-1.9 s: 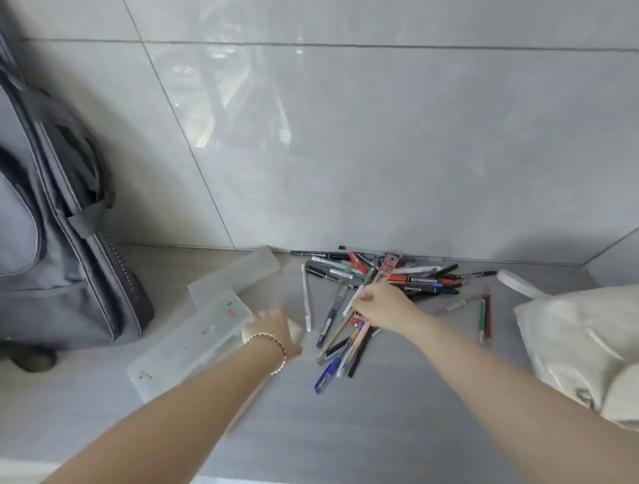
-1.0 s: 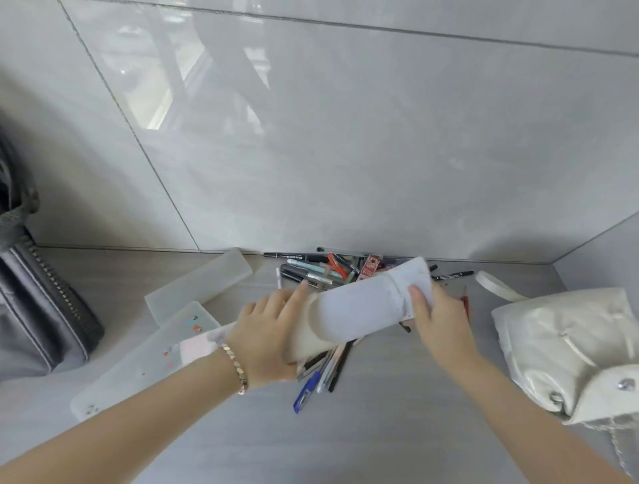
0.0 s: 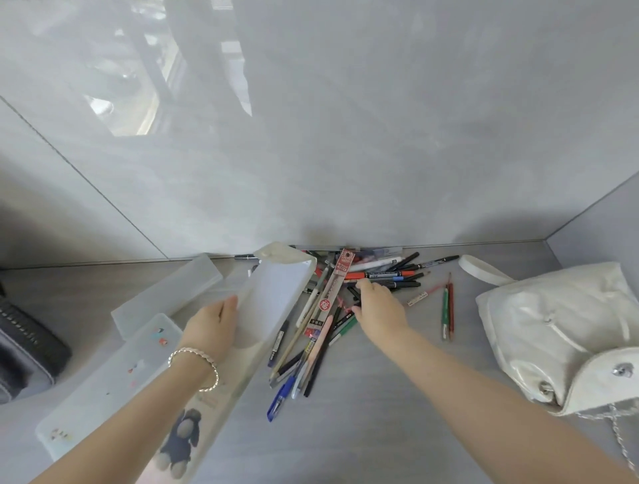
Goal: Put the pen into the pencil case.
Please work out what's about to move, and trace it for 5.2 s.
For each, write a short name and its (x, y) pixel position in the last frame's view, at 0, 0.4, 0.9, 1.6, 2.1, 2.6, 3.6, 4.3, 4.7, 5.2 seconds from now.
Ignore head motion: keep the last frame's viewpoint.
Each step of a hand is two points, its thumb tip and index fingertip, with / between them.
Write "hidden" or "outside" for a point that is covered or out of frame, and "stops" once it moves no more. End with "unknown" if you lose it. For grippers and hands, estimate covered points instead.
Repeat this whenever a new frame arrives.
white pencil case with bear print: (228, 364) (219, 375) (217, 385) (207, 389) (231, 395) (236, 392) (227, 372) (204, 367) (196, 377) (200, 385)
blue and pink pen pair: (295, 377) (295, 377) (290, 386) (273, 380) (338, 283) (274, 322) (255, 318) (223, 302) (199, 302) (207, 317)
red pen refill packet: (330, 290) (330, 290) (330, 290) (330, 290) (330, 290) (330, 290) (335, 296) (225, 290) (194, 309) (201, 320)
black pencil with pink tip: (354, 294) (353, 310) (337, 341) stops
bunch of gray and navy pens: (279, 342) (279, 342) (279, 342) (279, 342) (279, 342) (279, 342) (279, 342) (279, 342) (272, 333) (286, 313)
left hand: (230, 294)/(224, 329) (218, 304)/(211, 338) (216, 312)/(210, 345) (203, 317)/(194, 350) (223, 322)/(227, 347) (233, 317)/(238, 346) (219, 302)/(218, 327) (187, 294)/(196, 315) (177, 308)/(187, 329) (186, 316)/(194, 337)
right hand: (356, 302)/(358, 285) (380, 323)/(370, 311) (311, 330)/(325, 334) (289, 367)/(271, 354) (312, 295)/(313, 303) (306, 336)/(282, 314) (334, 289)/(344, 299) (257, 273)/(266, 288) (274, 310)/(282, 319) (287, 295)/(295, 310)

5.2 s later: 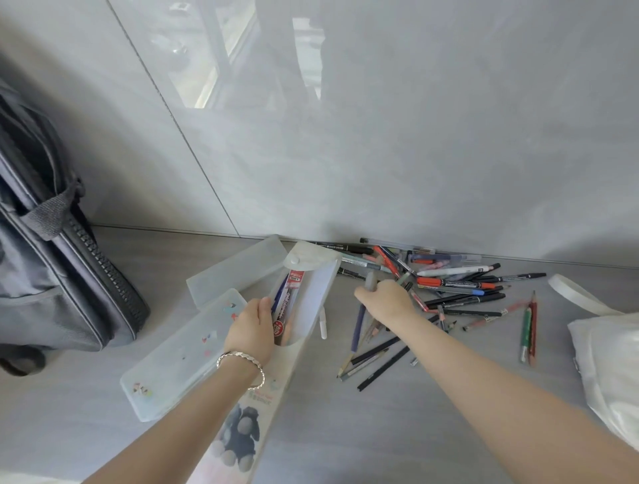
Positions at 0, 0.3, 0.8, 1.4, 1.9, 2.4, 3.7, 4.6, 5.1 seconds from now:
white pencil case with bear print: (273, 366) (301, 375) (326, 378) (332, 367) (324, 359) (328, 386) (336, 374) (321, 359) (345, 378)
blue and pink pen pair: (281, 299) (314, 303) (330, 299) (350, 293) (338, 285) hidden hidden hidden hidden
red pen refill packet: (287, 304) (321, 313) (357, 309) (358, 303) (345, 295) (370, 321) hidden (347, 286) (365, 286)
bunch of gray and navy pens: (363, 309) (426, 281) (377, 323) (361, 327) (352, 315) (371, 351) hidden hidden hidden
red and blue capped markers: (451, 286) (451, 286) (451, 286) (451, 286) (445, 284) (411, 325) (369, 325) (350, 307) (360, 311)
white pen with printed barrel: (452, 270) (452, 270) (452, 270) (452, 270) (452, 270) (452, 270) (452, 270) (435, 268) (416, 295)
left hand: (262, 296)/(270, 318) (298, 300)/(301, 324) (330, 297)/(328, 324) (330, 289)/(332, 315) (317, 282)/(319, 310) (344, 308)/(341, 335) (338, 291)/(337, 319) (323, 285)/(323, 310) (364, 294)/(359, 321)
right hand: (359, 289)/(370, 307) (421, 260)/(418, 268) (378, 291)/(384, 289) (416, 285)/(411, 279) (450, 283)/(444, 272) (405, 329)/(394, 315) (375, 315)/(367, 300) (435, 275)/(427, 255) (364, 350)/(377, 337)

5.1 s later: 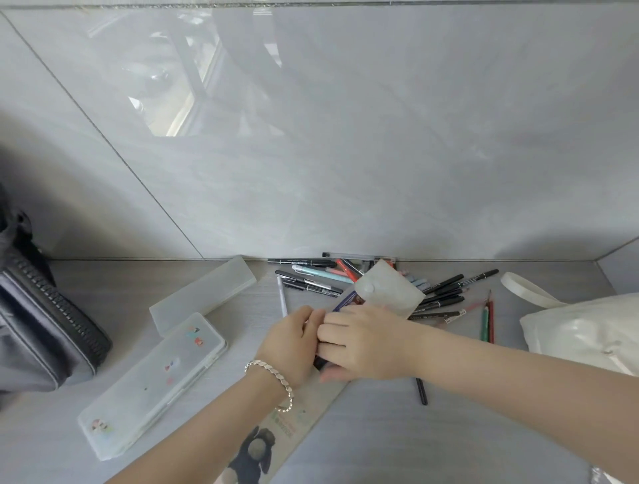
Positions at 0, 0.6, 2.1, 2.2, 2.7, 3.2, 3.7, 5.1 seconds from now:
white pencil case with bear print: (303, 393) (302, 396) (282, 382) (268, 374) (238, 358) (242, 368) (290, 379) (225, 358)
red pen refill packet: (319, 299) (339, 297) (308, 302) (283, 300) (245, 287) (248, 292) (308, 289) (229, 276)
red and blue capped markers: (317, 324) (328, 331) (302, 326) (283, 317) (252, 298) (255, 308) hidden (244, 292)
white pen with printed barrel: (371, 303) (341, 349) (318, 333) (301, 320) (271, 291) (274, 302) (329, 332) (251, 291)
bunch of thick black pens: (308, 283) (308, 283) (308, 283) (307, 280) (304, 268) (338, 252) (320, 298) (231, 297)
light blue pen: (321, 273) (321, 273) (321, 273) (321, 273) (321, 273) (321, 273) (321, 273) (305, 272)
left hand: (319, 308)/(315, 335) (306, 309)/(307, 337) (274, 310)/(276, 334) (256, 304)/(260, 328) (224, 293)/(226, 316) (225, 298)/(231, 323) (281, 298)/(286, 325) (209, 292)/(211, 316)
right hand: (314, 363)/(330, 349) (344, 308)/(345, 280) (349, 268)/(339, 275) (350, 259)/(339, 258) (314, 287)/(308, 271) (331, 251)/(337, 258) (305, 300)/(313, 274) (324, 275)/(314, 264)

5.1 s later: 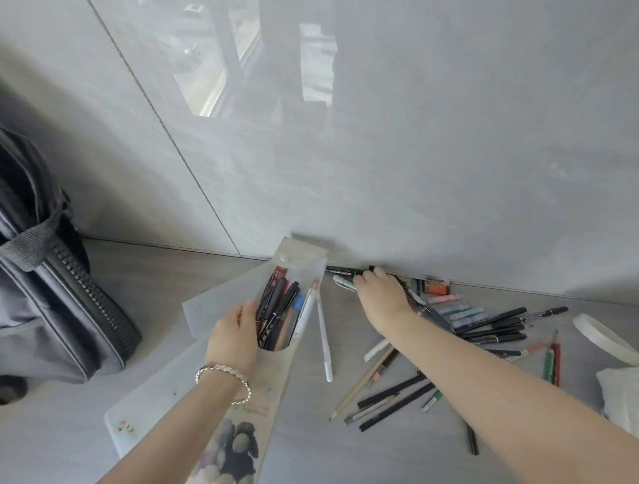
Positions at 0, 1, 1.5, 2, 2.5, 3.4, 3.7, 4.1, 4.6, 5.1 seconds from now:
white pencil case with bear print: (263, 375) (258, 387) (324, 418) (349, 438) (354, 448) (335, 440) (298, 393) (297, 393) (331, 436) (344, 454)
red pen refill packet: (273, 284) (271, 291) (346, 309) (370, 327) (383, 333) (361, 331) (320, 292) (318, 297) (363, 331) (383, 331)
bunch of thick black pens: (277, 311) (273, 323) (339, 352) (366, 363) (379, 374) (356, 370) (314, 330) (314, 330) (356, 363) (372, 379)
light blue pen: (348, 284) (395, 300) (384, 360) (458, 366) (452, 402) (380, 404) (332, 340) (331, 339) (369, 403) (391, 417)
slim white pen: (323, 337) (352, 315) (381, 339) (384, 378) hidden hidden (339, 333) (338, 335) hidden hidden
clear pen with black tip: (402, 273) (402, 273) (402, 273) (402, 273) (402, 273) (402, 273) (398, 273) (401, 269) (380, 366) (391, 394)
left hand: (249, 299)/(251, 327) (246, 308)/(251, 336) (317, 321)/(317, 352) (339, 337)/(339, 372) (351, 343)/(351, 380) (331, 346)/(330, 378) (290, 310)/(291, 339) (290, 310)/(290, 338) (333, 339)/(333, 371) (345, 346)/(344, 378)
right hand: (369, 290)/(358, 276) (357, 297)/(362, 276) (361, 349)/(352, 317) (422, 326)/(451, 282) (387, 367)/(448, 323) (357, 370)/(365, 325) (423, 281)/(414, 277) (431, 308)/(427, 291) (394, 381)/(374, 376) (392, 376)/(392, 338)

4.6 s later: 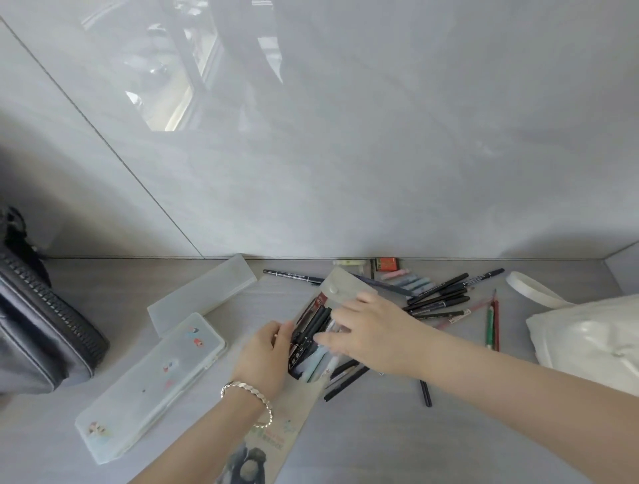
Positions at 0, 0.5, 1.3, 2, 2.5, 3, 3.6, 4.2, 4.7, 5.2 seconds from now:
white pencil case with bear print: (290, 403) (299, 412) (305, 419) (339, 381) (360, 349) (351, 341) (343, 341) (333, 360) (325, 395) (325, 394)
red pen refill packet: (313, 306) (328, 302) (331, 306) hidden hidden hidden hidden hidden hidden hidden
bunch of thick black pens: (309, 335) (320, 344) (317, 351) (363, 335) (401, 323) (390, 308) hidden hidden hidden hidden
light blue pen: (313, 363) (328, 364) (333, 367) (379, 347) (403, 341) (395, 325) hidden hidden hidden hidden
clear pen with black tip: (332, 336) (343, 364) (346, 373) hidden hidden hidden hidden hidden hidden hidden
left hand: (287, 318)/(288, 345) (294, 319)/(297, 349) (297, 333)/(292, 366) (363, 367)/(322, 309) (304, 405)/(291, 337) (310, 406)/(290, 337) (299, 405)/(282, 334) (302, 408)/(297, 340) (273, 414)/(296, 358) (290, 403)/(305, 351)
right hand: (342, 346)/(324, 343) (335, 338)/(334, 306) (354, 328)/(343, 309) (365, 309)/(384, 312) (402, 302)/(412, 320) (407, 298)/(437, 277) (393, 325)/(415, 298) (371, 370)/(382, 306) (370, 407)/(388, 389) (370, 401)/(377, 400)

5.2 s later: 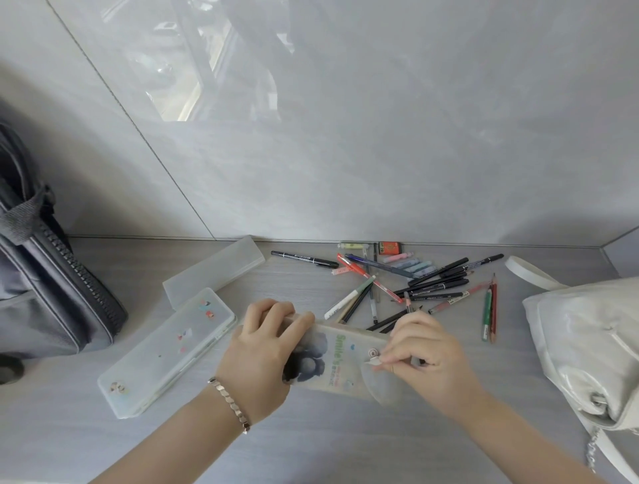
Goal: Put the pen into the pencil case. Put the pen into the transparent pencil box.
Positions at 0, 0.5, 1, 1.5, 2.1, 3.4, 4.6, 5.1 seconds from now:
white pencil case with bear print: (327, 357) (331, 350) (330, 347) (312, 340) (246, 314) stops
transparent pencil box with stickers: (167, 352) (167, 352) (167, 352) (167, 352) (156, 357) (326, 330) (322, 303) (320, 305)
bunch of gray-blue lead tubes: (414, 266) (414, 266) (414, 266) (414, 266) (414, 266) (414, 266) (412, 264) (407, 254)
left hand: (295, 365)/(310, 316) (277, 333)/(311, 312) (286, 326)/(313, 315) (293, 387)/(278, 327) (223, 334)/(191, 303) (281, 289)/(312, 289) (279, 265)/(299, 281) (276, 269)/(292, 287)
right hand: (369, 358)/(375, 359) (381, 356)/(386, 363) (374, 362)/(370, 331) (335, 300)/(334, 273) (333, 322)/(324, 315) (400, 289)/(379, 292) (426, 267)/(405, 251) (409, 258)/(413, 255)

